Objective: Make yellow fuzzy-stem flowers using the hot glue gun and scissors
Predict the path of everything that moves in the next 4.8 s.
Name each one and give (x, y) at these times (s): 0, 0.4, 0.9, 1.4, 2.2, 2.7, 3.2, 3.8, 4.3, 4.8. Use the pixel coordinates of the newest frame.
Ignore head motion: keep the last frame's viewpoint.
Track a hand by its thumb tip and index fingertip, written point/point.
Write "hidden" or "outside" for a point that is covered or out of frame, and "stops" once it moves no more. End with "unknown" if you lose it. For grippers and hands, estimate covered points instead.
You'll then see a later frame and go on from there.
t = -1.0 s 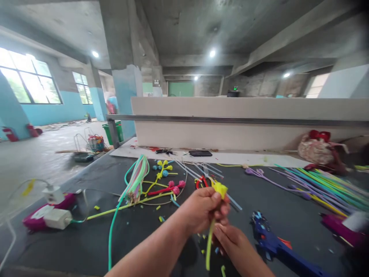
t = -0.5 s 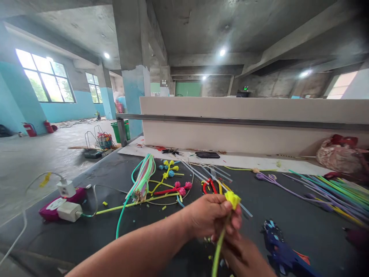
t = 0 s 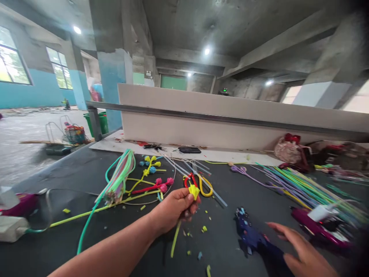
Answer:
yellow fuzzy-stem flower: (194, 192) (201, 203) (213, 223) (220, 228) (218, 233) (211, 217) (197, 196) (199, 198) (198, 197) (204, 205)
blue hot glue gun: (258, 243) (258, 243) (258, 243) (258, 243) (258, 243) (258, 243) (258, 243) (258, 243) (258, 243) (256, 236)
left hand: (198, 194)/(198, 203) (200, 208)/(196, 219) (210, 227)/(206, 236) (219, 238)/(217, 239) (217, 221)/(215, 243) (212, 216)/(207, 226) (199, 195)/(199, 208) (202, 199)/(199, 210) (201, 202)/(199, 209) (206, 212)/(201, 220)
right hand: (293, 256)/(270, 229) (296, 265)/(270, 232) (234, 241)/(229, 221) (226, 232)/(223, 228) (225, 238)/(220, 219) (220, 228)/(213, 224) (212, 215)/(207, 207) (210, 214)/(204, 198) (256, 212)/(252, 192) (274, 252)/(257, 226)

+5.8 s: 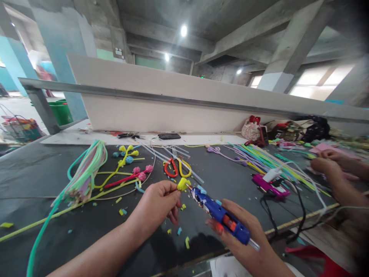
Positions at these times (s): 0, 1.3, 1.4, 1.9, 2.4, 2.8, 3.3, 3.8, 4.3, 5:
yellow fuzzy-stem flower: (183, 185) (184, 184) (184, 184) (183, 183) (166, 163) (161, 158) (164, 162) (176, 176) (184, 187) (186, 195)
blue hot glue gun: (221, 216) (223, 215) (223, 215) (236, 210) (242, 207) stops
short yellow fuzzy-stem piece: (202, 190) (202, 190) (202, 190) (202, 190) (202, 190) hidden hidden hidden (198, 184) (192, 194)
left hand: (181, 193)/(181, 202) (181, 192)/(180, 203) (182, 192)/(180, 204) (185, 186)/(182, 200) (163, 163)/(169, 173) (160, 158)/(163, 167) (163, 164)/(165, 173) (177, 177)/(175, 188) (183, 188)/(180, 202) (186, 197)/(184, 206)

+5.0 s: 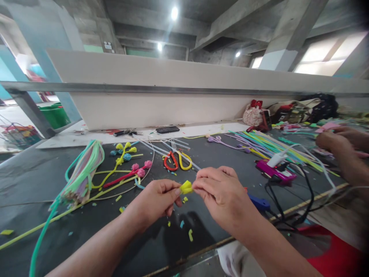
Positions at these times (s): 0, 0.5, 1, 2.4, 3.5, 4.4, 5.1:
yellow fuzzy-stem flower: (186, 188) (186, 188) (186, 188) (188, 190) (189, 188) (200, 212) (201, 219)
left hand: (185, 190)/(184, 199) (186, 192)/(186, 201) (183, 189)/(180, 203) (183, 198)/(185, 199) (188, 192)/(178, 191) (198, 207)/(203, 230) (201, 225)/(199, 242)
right hand: (197, 184)/(193, 190) (196, 186)/(193, 192) (197, 186)/(192, 184) (186, 194)/(188, 188) (186, 197)/(188, 188) (202, 220)/(197, 217) (201, 233)/(194, 210)

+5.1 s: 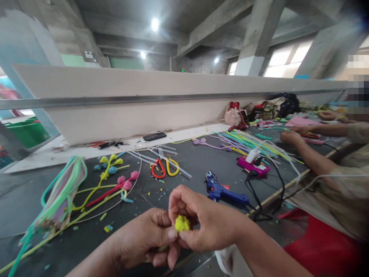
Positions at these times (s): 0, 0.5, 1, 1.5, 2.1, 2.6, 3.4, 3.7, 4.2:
yellow fuzzy-stem flower: (182, 224) (166, 201) (161, 187) (111, 154) (73, 160) (79, 162) (127, 184) (124, 185) (132, 185)
red and yellow scissors: (164, 164) (164, 164) (164, 164) (164, 164) (160, 164) (161, 153) (169, 192) (161, 198) (163, 197)
left hand: (180, 230)/(182, 246) (165, 205)/(166, 220) (161, 190)/(160, 204) (118, 157)/(119, 165) (73, 165)/(82, 171) (80, 167)/(88, 174) (123, 193)/(130, 199) (121, 195)/(125, 211) (128, 194)/(130, 214)
right hand: (183, 238)/(174, 216) (187, 197)/(182, 179) (180, 193)/(179, 196) (176, 187)/(168, 186) (155, 163)/(158, 160) (158, 152)/(160, 156) (170, 209)/(164, 183) (165, 220)/(157, 192) (164, 218)/(158, 192)

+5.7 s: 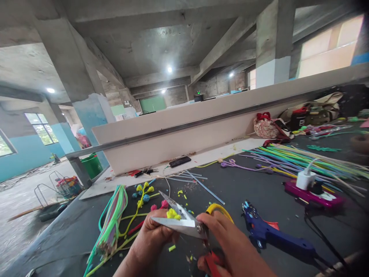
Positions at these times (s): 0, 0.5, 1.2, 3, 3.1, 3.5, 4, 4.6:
yellow fuzzy-stem flower: (173, 215) (172, 222) (171, 226) (158, 257) (158, 256) (158, 252) (163, 237) (168, 221)
red and yellow scissors: (202, 229) (198, 234) (200, 235) (194, 257) (194, 257) (200, 246) (196, 255) (204, 230)
left hand: (174, 226)/(174, 241) (171, 231)/(171, 246) (170, 235)/(170, 250) (154, 262)/outside (155, 264)/outside (150, 260)/(150, 276) unknown
right hand: (209, 256)/(196, 220) (203, 260)/(194, 225) (214, 262)/(196, 228) (212, 274)/(191, 250) (210, 274)/(191, 250) (208, 271)/(191, 248) (206, 270)/(192, 243) (206, 253)/(198, 226)

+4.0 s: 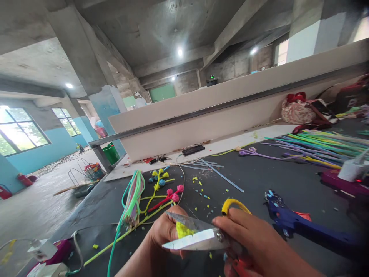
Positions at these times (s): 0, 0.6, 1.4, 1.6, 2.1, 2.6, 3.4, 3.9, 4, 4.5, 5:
yellow fuzzy-stem flower: (184, 218) (189, 204) (190, 199) (190, 198) (188, 199) (185, 197) (203, 204) (210, 211) (212, 213) (217, 222) (217, 224)
red and yellow scissors: (220, 238) (228, 216) (220, 215) (221, 214) (221, 216) (226, 218) (218, 204) (218, 209) stops
right hand: (229, 253)/(215, 226) (230, 237)/(221, 211) (223, 233)/(216, 208) (223, 231)/(218, 207) (226, 228)/(219, 209) (222, 227)/(217, 206) (219, 210)/(218, 187) (216, 200)/(208, 197) (214, 216)/(207, 204) (215, 225)/(218, 224) (218, 229)/(217, 227)

